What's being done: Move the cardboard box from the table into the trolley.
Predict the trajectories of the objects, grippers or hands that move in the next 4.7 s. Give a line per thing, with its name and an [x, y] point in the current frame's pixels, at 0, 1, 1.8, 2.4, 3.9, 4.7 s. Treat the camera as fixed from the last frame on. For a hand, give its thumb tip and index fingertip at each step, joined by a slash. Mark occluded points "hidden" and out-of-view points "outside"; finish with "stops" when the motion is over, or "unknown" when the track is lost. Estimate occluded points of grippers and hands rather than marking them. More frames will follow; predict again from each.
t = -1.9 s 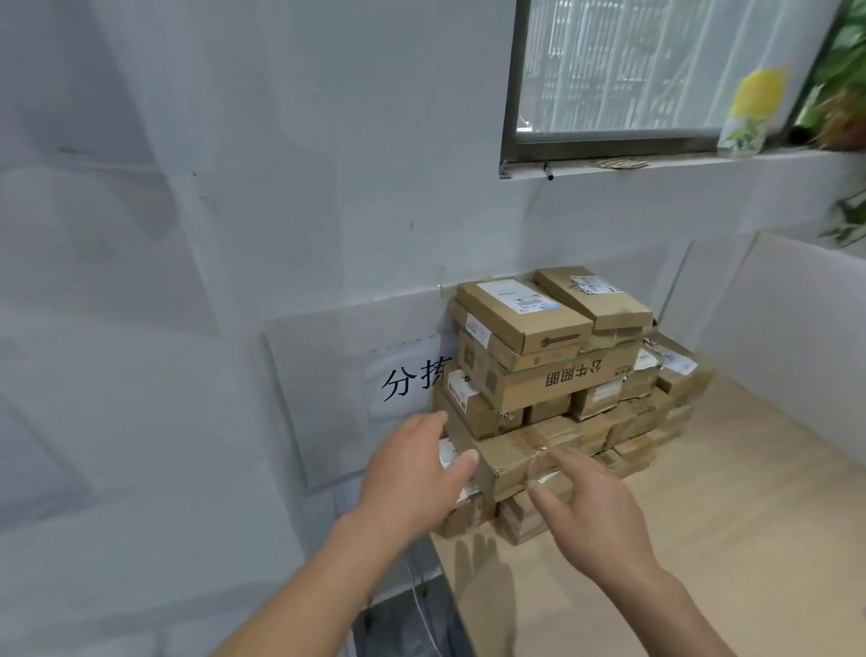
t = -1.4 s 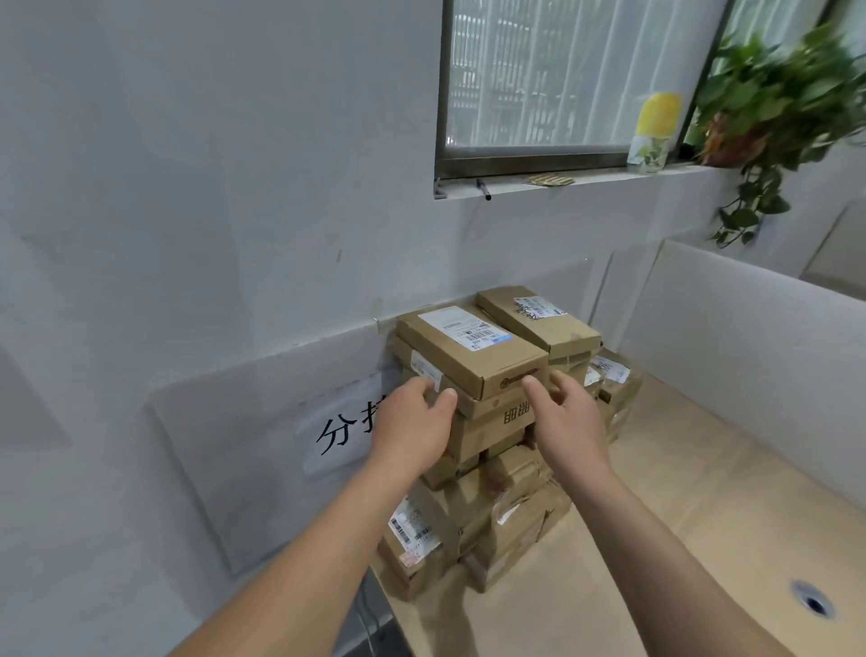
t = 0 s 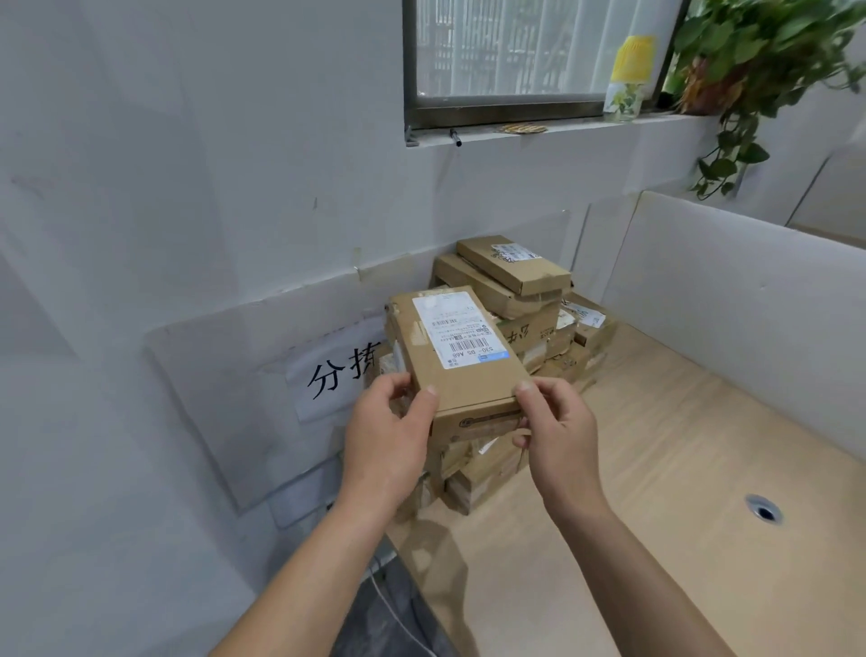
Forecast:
flat cardboard box with blue-cornered label: [457, 352] [593, 570] [609, 611] [655, 643] outside outside
flat cardboard box with printed logo: [453, 424] [572, 645] [542, 587] [564, 602] outside outside
left hand: [429, 382]/[432, 376] [557, 603]/[559, 586] [544, 591]/[553, 571] [535, 597]/[543, 580] outside unknown
right hand: [520, 381]/[512, 385] [632, 640]/[632, 640] [647, 649]/[641, 631] outside/[685, 645] outside/[589, 613] outside

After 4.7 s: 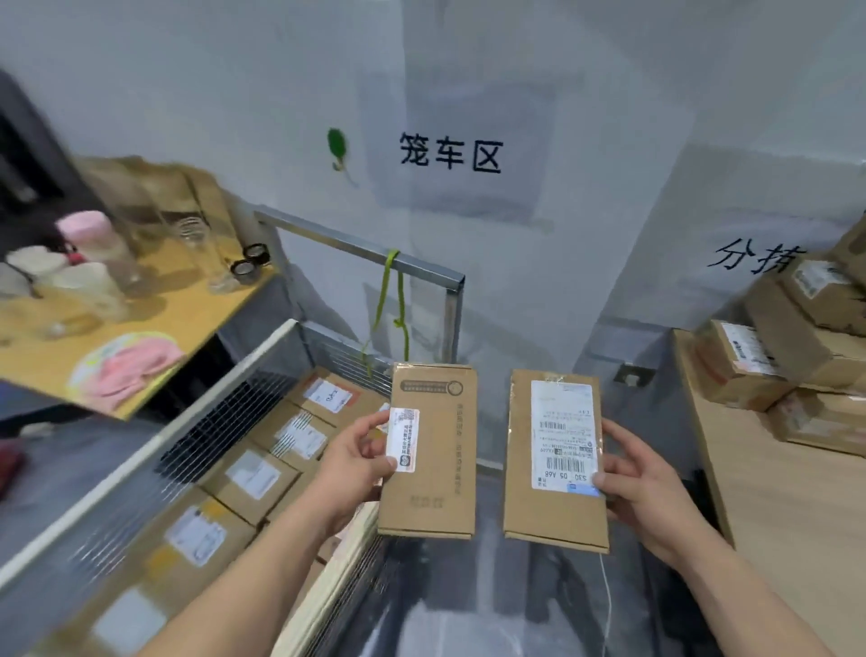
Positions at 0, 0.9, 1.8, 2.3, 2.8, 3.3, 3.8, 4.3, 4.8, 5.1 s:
flat cardboard box with blue-cornered label: [556, 459] [347, 384] [321, 387] [322, 388] [321, 385] [321, 385] [321, 385] [321, 385] hidden hidden
flat cardboard box with printed logo: [430, 450] [272, 438] [297, 419] [293, 424] [291, 422] [291, 422] [291, 422] [291, 422] hidden hidden
left hand: [391, 471]/[400, 422] [248, 467]/[228, 442] [285, 436]/[268, 428] [288, 436]/[270, 429] [279, 418]/[259, 414] [274, 371]/[255, 358] [377, 335]/[363, 318] [599, 362]/[569, 339] outside/[856, 384] outside
right hand: [593, 485]/[588, 425] [375, 378]/[360, 356] [331, 374]/[323, 368] [334, 385]/[327, 373] [328, 387]/[321, 372] [317, 365]/[321, 341] [424, 344]/[436, 315] [641, 383]/[668, 355] outside outside

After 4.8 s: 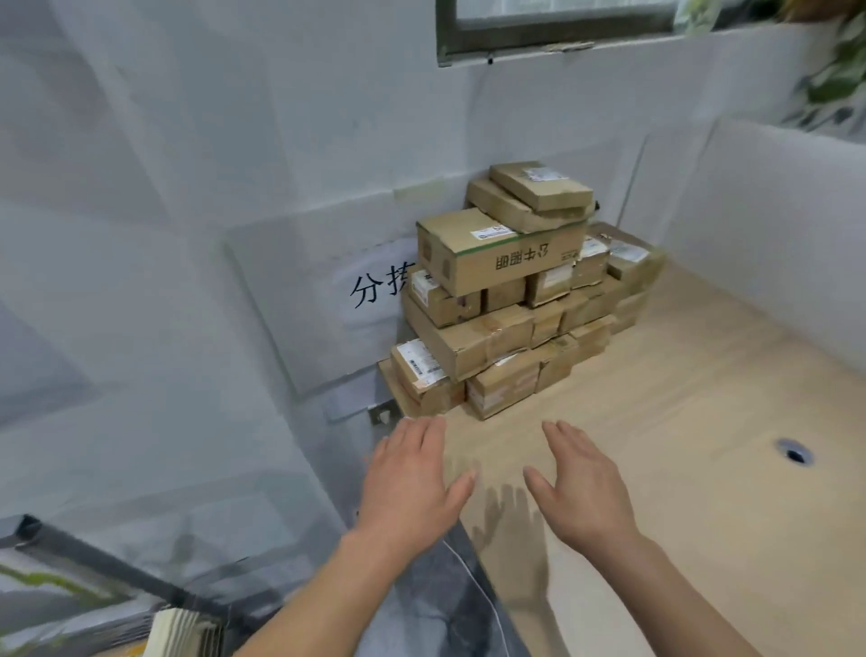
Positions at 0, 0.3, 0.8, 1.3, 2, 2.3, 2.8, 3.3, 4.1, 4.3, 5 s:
small flat cardboard box with scribbled label: [541, 186] [541, 186] [541, 186] [541, 186] [541, 186] [536, 193] [538, 205] [567, 196] [659, 419] [624, 475] [598, 519]
taped cardboard box marked 7786: [521, 211] [521, 211] [521, 211] [521, 211] [521, 211] [490, 193] [495, 200] [524, 183] [615, 386] [588, 440] [568, 466]
left hand: [475, 461]/[443, 407] [546, 449]/[520, 399] [581, 385]/[564, 355] [588, 335]/[567, 320] [566, 211]/[542, 207] [543, 184]/[519, 190] [530, 181]/[509, 194] [549, 168]/[543, 180] [636, 410]/[644, 393] [602, 473]/[607, 456] [580, 502]/[577, 487]
right hand: [530, 460]/[549, 415] [595, 455]/[618, 419] [615, 410]/[638, 413] [614, 348]/[638, 350] [591, 211]/[614, 202] [569, 164]/[594, 169] [564, 174]/[585, 188] [588, 171]/[590, 184] [681, 423]/[681, 425] [642, 492]/[640, 486] [625, 526]/[617, 527]

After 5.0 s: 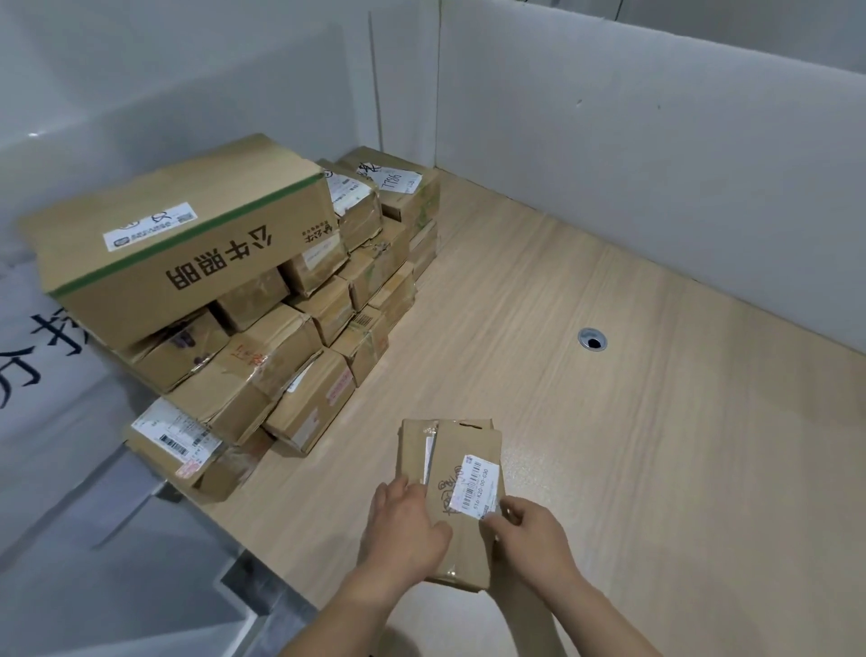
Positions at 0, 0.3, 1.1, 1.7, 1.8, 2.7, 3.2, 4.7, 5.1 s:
small flat cardboard box with scribbled label: [463, 501] [499, 502] [531, 504] [520, 505] [516, 508] [420, 604] outside outside outside
taped cardboard box marked 7786: [418, 458] [435, 467] [436, 492] [416, 503] [415, 510] outside outside hidden outside
left hand: [439, 520]/[432, 491] [463, 517]/[464, 484] [407, 497]/[400, 468] [389, 513]/[377, 450] [388, 520]/[374, 455] outside unknown
right hand: [489, 518]/[482, 522] [521, 527]/[520, 501] [554, 528]/[553, 498] [533, 517]/[534, 478] [532, 514]/[528, 479] [460, 618]/[418, 549] outside outside outside

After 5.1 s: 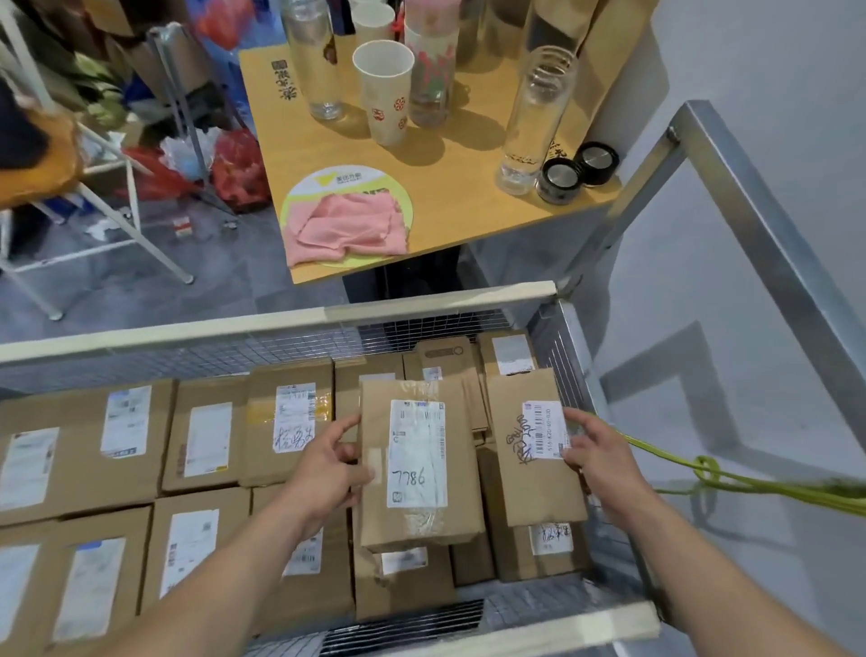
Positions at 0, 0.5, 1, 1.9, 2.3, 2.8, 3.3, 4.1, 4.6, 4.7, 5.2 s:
small flat cardboard box with scribbled label: [536, 446] [518, 398] [514, 373] [518, 368] [518, 368] [518, 368] [518, 368] [518, 368] hidden hidden hidden
taped cardboard box marked 7786: [418, 461] [435, 421] [449, 387] [459, 378] [459, 378] [459, 378] [459, 378] [459, 378] hidden hidden hidden
left hand: [369, 479]/[364, 418] [400, 437]/[390, 390] [419, 401]/[414, 371] [433, 401]/[417, 376] [420, 419]/[415, 358] [499, 557]/[487, 447] outside unknown
right hand: [561, 450]/[557, 414] [540, 396]/[536, 371] [533, 371]/[524, 350] [508, 391]/[507, 371] [505, 413]/[518, 386] [614, 583]/[631, 533] outside unknown

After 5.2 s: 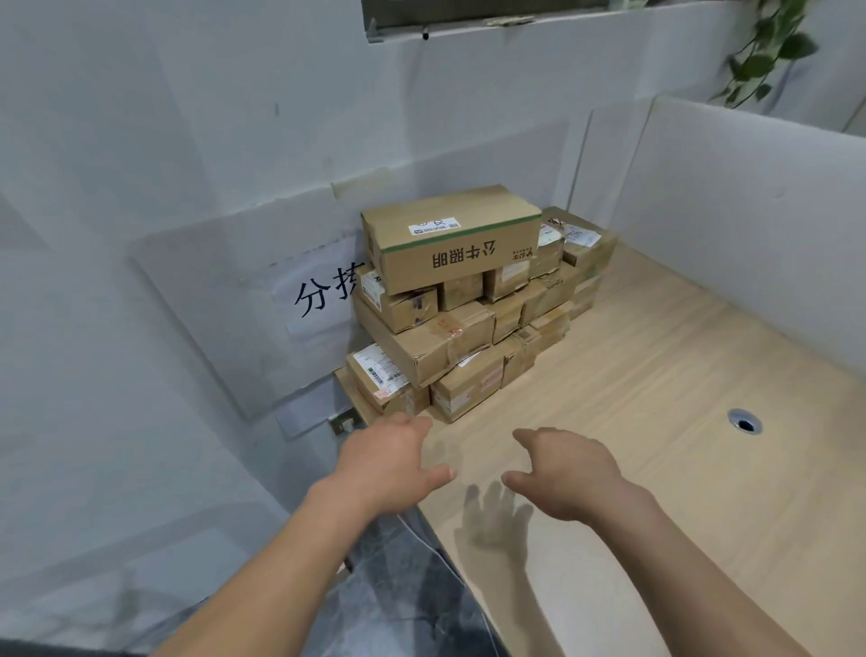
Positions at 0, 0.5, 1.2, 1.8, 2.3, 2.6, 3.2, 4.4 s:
large cardboard box with green stripe: [451, 237] [451, 237] [440, 229] [440, 231] [487, 251] [560, 332] [526, 509] [496, 472]
left hand: [455, 468]/[429, 422] [445, 344]/[427, 305] [405, 226]/[386, 216] [416, 234]/[395, 223] [468, 259]/[435, 230] [531, 344]/[492, 306] [500, 566]/[482, 506] [377, 293]/[366, 295]
right hand: [507, 466]/[520, 441] [508, 348]/[521, 328] [494, 208]/[512, 196] [493, 198]/[514, 189] [558, 234]/[578, 221] [643, 333]/[659, 324] [583, 517]/[597, 477] [419, 285]/[432, 264]

